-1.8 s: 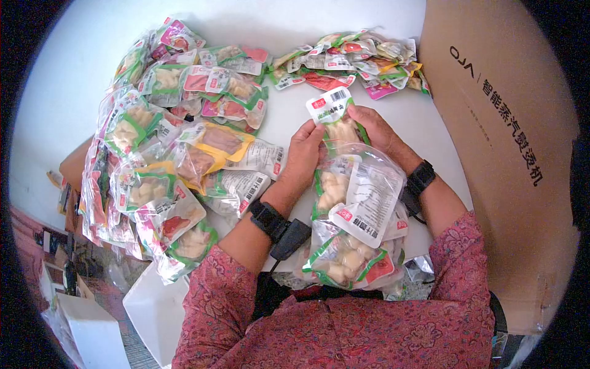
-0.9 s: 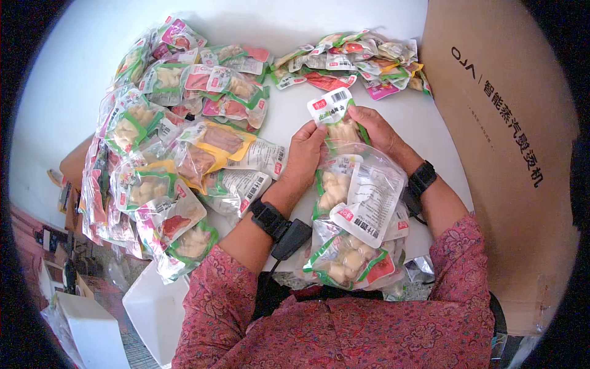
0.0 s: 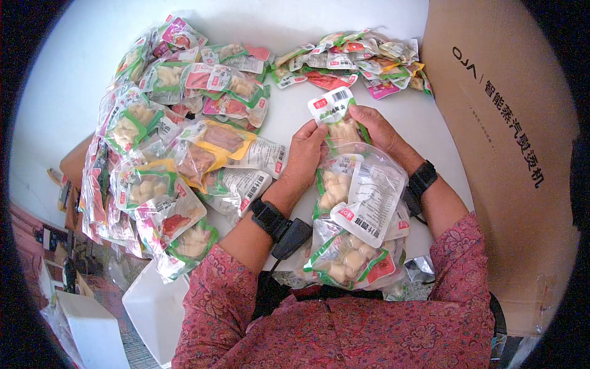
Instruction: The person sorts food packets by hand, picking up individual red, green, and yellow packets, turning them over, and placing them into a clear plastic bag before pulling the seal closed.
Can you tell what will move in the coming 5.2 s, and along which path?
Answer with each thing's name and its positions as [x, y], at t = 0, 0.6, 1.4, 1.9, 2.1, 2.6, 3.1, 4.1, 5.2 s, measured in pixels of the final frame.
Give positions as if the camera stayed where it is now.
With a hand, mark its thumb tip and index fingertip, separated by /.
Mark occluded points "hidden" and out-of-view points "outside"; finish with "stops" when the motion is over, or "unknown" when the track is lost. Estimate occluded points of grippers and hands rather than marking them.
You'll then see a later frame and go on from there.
green-edged food packet: [338, 120] [338, 120] [333, 109] [352, 97] [374, 93] [365, 119] [371, 202] stops
left hand: [327, 125]/[334, 125] [322, 121]/[330, 131] [332, 129]/[332, 125] [331, 120]/[333, 118] [349, 135]/[349, 133] [336, 124]/[336, 130] [335, 122]/[333, 130] [340, 128]/[342, 134] [320, 117]/[325, 109]
right hand: [353, 106]/[340, 120] [352, 105]/[343, 121] [347, 103]/[338, 105] [368, 85]/[364, 76] [390, 72]/[389, 64] [372, 86]/[364, 76] [356, 157]/[352, 162] [407, 84]/[400, 82] [361, 85]/[349, 81]

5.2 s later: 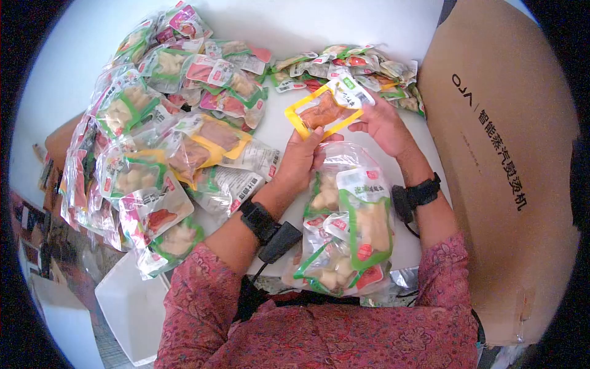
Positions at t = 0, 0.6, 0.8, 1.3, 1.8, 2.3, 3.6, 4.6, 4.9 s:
yellow-edged food packet: [328, 108] [339, 110] [340, 110] [341, 111] [355, 117] [356, 112] [357, 120] [341, 204] [341, 202]
left hand: [321, 126]/[325, 119] [314, 124]/[323, 134] [313, 124]/[323, 135] [330, 131]/[330, 131] [325, 144]/[337, 119] [330, 133]/[329, 123] [337, 132]/[335, 130] [346, 149]/[344, 151] [341, 142]/[343, 149]
right hand: [364, 100]/[353, 95] [374, 94]/[359, 102] [373, 95]/[361, 101] [374, 95]/[360, 99] [366, 98]/[354, 95] [369, 98]/[360, 91] [371, 100]/[365, 91] [357, 163]/[349, 163] [387, 111]/[385, 111]

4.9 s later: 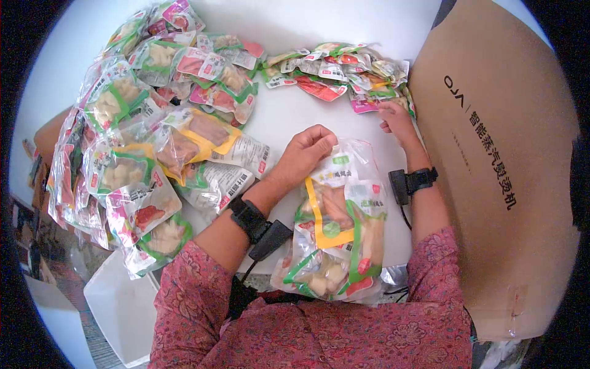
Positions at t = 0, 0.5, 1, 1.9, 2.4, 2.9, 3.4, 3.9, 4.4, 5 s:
pink and white food packet: [368, 105] [362, 103] [355, 115] [327, 110] [328, 109] [329, 109] [328, 109] [319, 105] [345, 109] [362, 97]
left hand: [333, 139]/[334, 146] [325, 127]/[334, 140] [315, 118]/[331, 127] [325, 134]/[329, 126] [324, 143]/[331, 130] [323, 144]/[330, 128] [324, 142]/[326, 124] [318, 137]/[316, 112] [318, 142]/[319, 113] [333, 143]/[334, 145]
right hand: [378, 110]/[376, 109] [379, 104]/[372, 102] [392, 82]/[390, 94] [357, 97]/[350, 98] [356, 98]/[350, 98] unknown

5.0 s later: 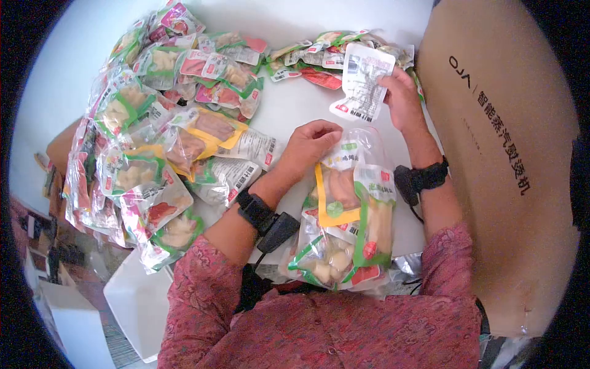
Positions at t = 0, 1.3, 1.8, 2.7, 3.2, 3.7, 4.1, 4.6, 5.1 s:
clear plastic zip bag of packets: [345, 212] [370, 211] [365, 202] [363, 199] [360, 196] [352, 193] [346, 192] [341, 192] [340, 202]
pink and white food packet: [363, 83] [362, 85] [348, 155] [350, 173] [348, 190] [352, 182] stops
yellow-edged food packet: hidden hidden hidden hidden hidden hidden [385, 69] [372, 62] [332, 80]
left hand: [337, 131]/[339, 133] [357, 108]/[352, 108] [349, 100]/[343, 100] [341, 99]/[338, 107] [338, 89]/[333, 97] [332, 109]/[333, 119] [327, 112]/[333, 121] [320, 108]/[331, 114] [318, 107]/[324, 107]
right hand: [380, 78]/[371, 67] [385, 83]/[378, 60] [366, 126]/[344, 110] [368, 99]/[353, 107] [361, 136]/[345, 138] [363, 94]/[354, 99] [380, 89]/[377, 85] [379, 66]/[379, 63] [357, 55]/[350, 56]

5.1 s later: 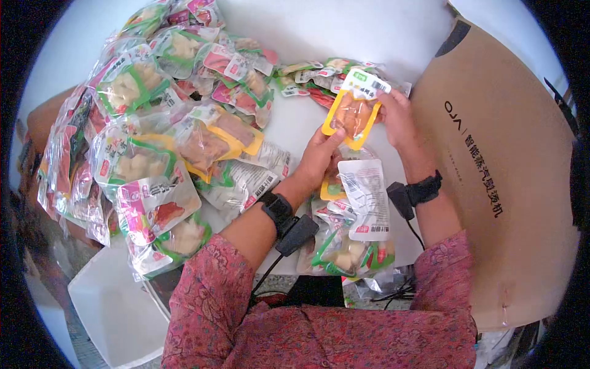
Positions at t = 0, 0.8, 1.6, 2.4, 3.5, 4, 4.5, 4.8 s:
yellow-edged food packet: [356, 109] [357, 124] [362, 122] [354, 120] [356, 119] [355, 119] [363, 120] [346, 112]
left hand: [341, 131]/[343, 131] [335, 131]/[343, 141] [350, 144]/[352, 137] [345, 145]/[349, 138] [342, 145]/[347, 136] [342, 146]/[346, 137] [351, 149]/[339, 121] [354, 147]/[349, 124]
right hand: [379, 91]/[372, 90] [375, 116]/[366, 108] [372, 119]/[365, 116] [370, 121]/[363, 118] [371, 122]/[365, 120] [371, 122]/[365, 120] [376, 117]/[373, 108] [364, 129]/[353, 116]

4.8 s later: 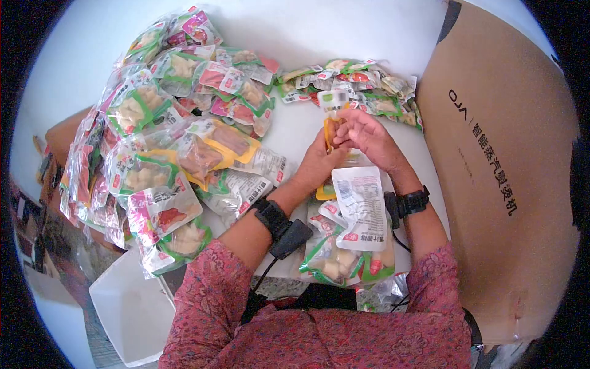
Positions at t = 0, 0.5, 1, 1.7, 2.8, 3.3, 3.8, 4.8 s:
clear plastic zip bag of packets: [348, 223] [348, 223] [361, 222] [394, 228] [394, 198] [359, 227] [362, 266] [344, 302]
yellow-edged food packet: [334, 113] [354, 124] [399, 107] [379, 149] hidden hidden [502, 104] [337, 204]
left hand: [347, 148]/[342, 125] [341, 142]/[347, 138] [351, 143]/[351, 146] [379, 137]/[378, 133] [353, 179]/[350, 171] [325, 296]/[329, 283] [326, 285]/[332, 279] [326, 278]/[331, 272]
right hand: [354, 128]/[343, 116] [377, 108]/[364, 106] [414, 98]/[411, 93] [390, 129]/[381, 111] [364, 175]/[361, 153] [353, 176]/[359, 148] [526, 122]/[505, 93] [357, 223]/[358, 188]

